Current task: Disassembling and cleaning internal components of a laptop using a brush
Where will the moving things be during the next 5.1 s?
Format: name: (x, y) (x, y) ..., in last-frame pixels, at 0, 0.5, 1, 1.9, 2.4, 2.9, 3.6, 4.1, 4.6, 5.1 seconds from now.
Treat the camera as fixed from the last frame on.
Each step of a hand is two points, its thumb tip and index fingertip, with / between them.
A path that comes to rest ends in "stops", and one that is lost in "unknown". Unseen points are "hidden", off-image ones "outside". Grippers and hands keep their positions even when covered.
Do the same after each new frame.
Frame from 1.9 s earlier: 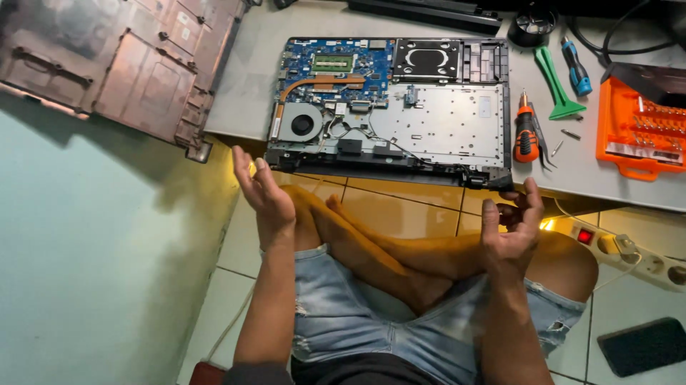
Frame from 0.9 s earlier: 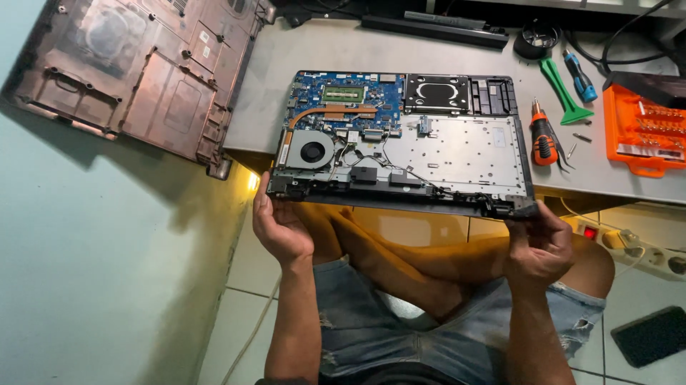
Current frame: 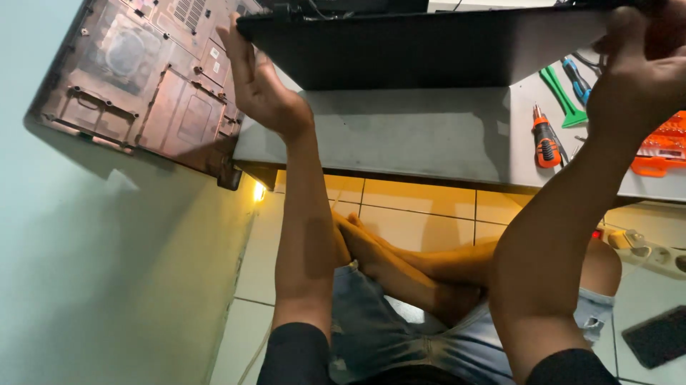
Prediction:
opened laptop with exposed motherboard: (423, 45) (406, 51) (407, 61) (403, 149) (405, 129) (411, 130) stops
left hand: (257, 59)/(235, 27) (251, 17)/(256, 45) (247, 42)/(245, 76) (294, 224)/(280, 208) (298, 178)/(280, 169) (380, 184)/(350, 164) (399, 174)/(391, 159) (397, 168)/(393, 160) (392, 173)/(395, 155) (377, 170)/(375, 158)

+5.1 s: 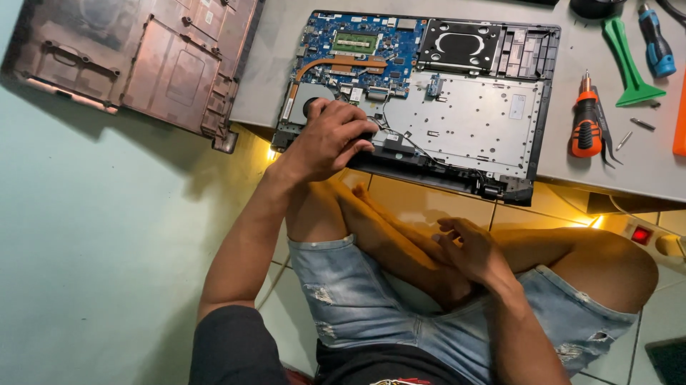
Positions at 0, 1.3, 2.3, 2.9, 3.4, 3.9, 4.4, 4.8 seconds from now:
black speaker module with wire: (386, 149) (381, 146) (374, 186) (456, 203) (474, 209) (473, 217) (462, 220) (456, 221)
left hand: (373, 146)/(373, 131) (373, 153)/(370, 132) (359, 165)/(351, 152) (445, 229)/(429, 193) (454, 236)/(431, 182) (456, 246)/(441, 222) (434, 228)/(427, 211) (427, 226)/(414, 215)
right hand: (441, 238)/(440, 224) (440, 242)/(437, 224) (417, 245)/(416, 225) (481, 212)/(490, 190) (498, 214)/(519, 198) (498, 218)/(517, 205) (486, 225)/(499, 212) (482, 229)/(496, 214)

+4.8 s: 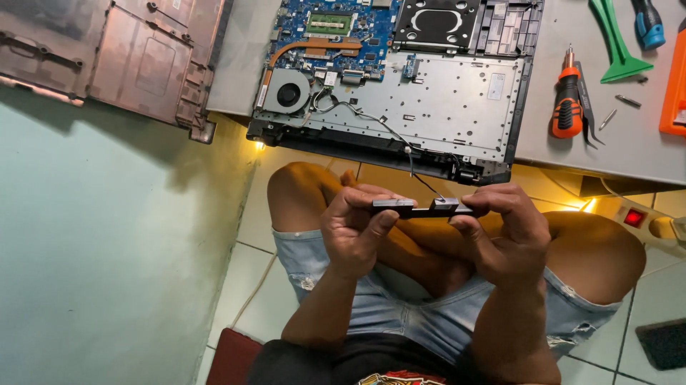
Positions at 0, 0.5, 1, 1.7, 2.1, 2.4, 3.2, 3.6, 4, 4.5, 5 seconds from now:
black speaker module with wire: (424, 207) (422, 225) (399, 299) (374, 241) (378, 203) (368, 202) (404, 105) (412, 116) (418, 117) (411, 121) (399, 127)
left hand: (396, 213)/(384, 202) (380, 237)/(385, 204) (350, 325)/(356, 281) (304, 267)/(321, 219) (304, 219)/(340, 173) (290, 222)/(320, 175) (362, 114)/(361, 75) (356, 121)/(356, 78) (362, 119)/(366, 79) (361, 123)/(368, 84) (347, 119)/(365, 84)
right hand: (455, 215)/(470, 199) (453, 226)/(466, 208) (442, 295)/(463, 270) (430, 242)/(472, 214) (435, 225)/(468, 201) (432, 214)/(472, 195) (448, 120)/(467, 107) (458, 131)/(488, 118) (462, 135)/(490, 121) (456, 135)/(463, 121) (444, 156)/(444, 129)

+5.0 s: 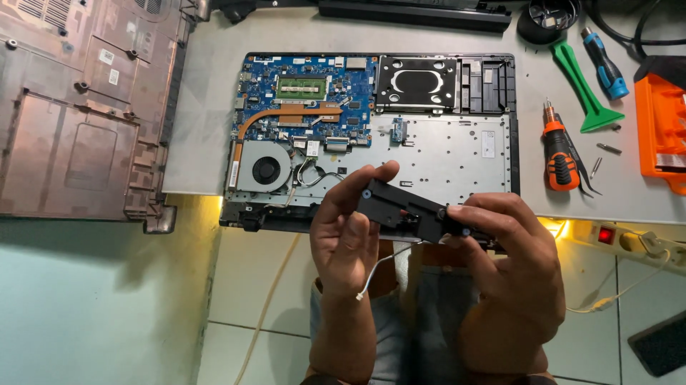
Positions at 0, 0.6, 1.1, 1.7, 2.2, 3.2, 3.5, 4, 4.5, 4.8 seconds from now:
black speaker module with wire: (411, 213) (422, 216) (428, 225) (419, 214) (413, 215) (418, 225) (415, 226) (428, 239) (444, 328) (442, 308)
left hand: (357, 219)/(367, 171) (372, 227)/(382, 179) (395, 246)/(401, 204) (357, 229)/(364, 180) (357, 234)/(363, 187) (378, 245)/(382, 199) (375, 240)/(384, 193) (382, 253)/(399, 207) (356, 349)/(356, 339) (344, 349)/(356, 343)
right hand: (457, 233)/(458, 209) (474, 227)/(470, 218) (468, 222)/(465, 215) (520, 210)/(513, 213) (444, 238)/(464, 211) (441, 254)/(454, 220) (449, 276)/(454, 240) (474, 216)/(480, 212) (510, 341)/(526, 301) (549, 343)/(529, 321)

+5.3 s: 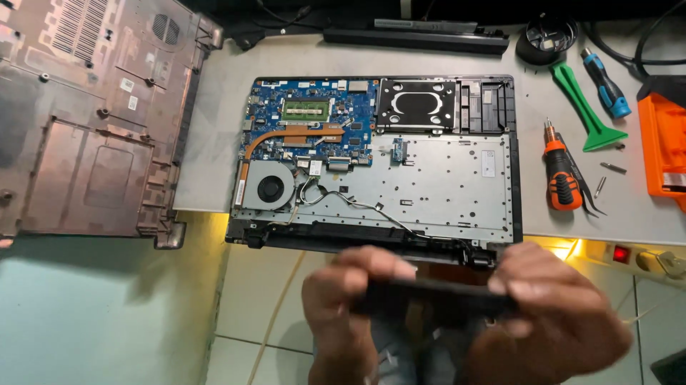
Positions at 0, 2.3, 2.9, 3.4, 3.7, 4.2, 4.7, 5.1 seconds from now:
black speaker module with wire: (434, 301) (349, 239) (364, 239) (365, 240) (360, 238) (357, 235) (361, 233) (355, 237)
paintbrush with blue handle: hidden (570, 272) (474, 259) (454, 282) (519, 330) (498, 334) (495, 333) (574, 273)
left hand: (348, 301)/(359, 291) (301, 228)/(331, 180) (317, 225)/(344, 185) (323, 225)/(348, 187) (315, 223)/(345, 184) (316, 223)/(345, 184) (322, 219)/(354, 183) (304, 227)/(332, 184)
right hand: (506, 324)/(519, 287) (541, 284)/(547, 260) (419, 271)/(469, 231) (412, 271)/(430, 257) (451, 281)/(471, 271) (435, 297)/(456, 272) (472, 321)/(459, 269) (505, 272)/(541, 246)

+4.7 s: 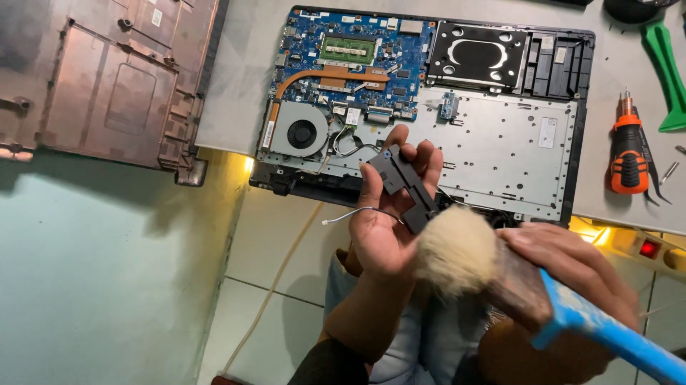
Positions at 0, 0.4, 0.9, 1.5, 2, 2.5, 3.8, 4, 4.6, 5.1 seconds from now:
black speaker module with wire: (405, 189) (400, 192) (386, 194) (416, 192) (406, 189) (425, 192) (414, 190) (417, 188) (415, 195) (414, 185)
paintbrush with blue handle: (552, 306) (640, 256) (517, 246) (522, 221) (540, 241) (595, 252) (553, 241) (527, 243) (553, 221) (611, 225)
left hand: (367, 169)/(403, 134) (347, 175)/(380, 132) (345, 195)/(368, 142) (388, 186)/(410, 141) (360, 172)/(397, 130) (403, 181)/(420, 128) (380, 172)/(417, 128) (386, 174)/(420, 132) (384, 176)/(402, 135) (363, 165)/(385, 140)
right hand: (529, 291)/(514, 237) (557, 247)/(604, 224) (511, 275)/(534, 260) (496, 249)/(531, 239) (526, 274)/(556, 250) (574, 287)/(611, 225) (544, 278)/(564, 260) (523, 266)/(547, 266) (529, 253)/(567, 224) (566, 258)/(626, 202)

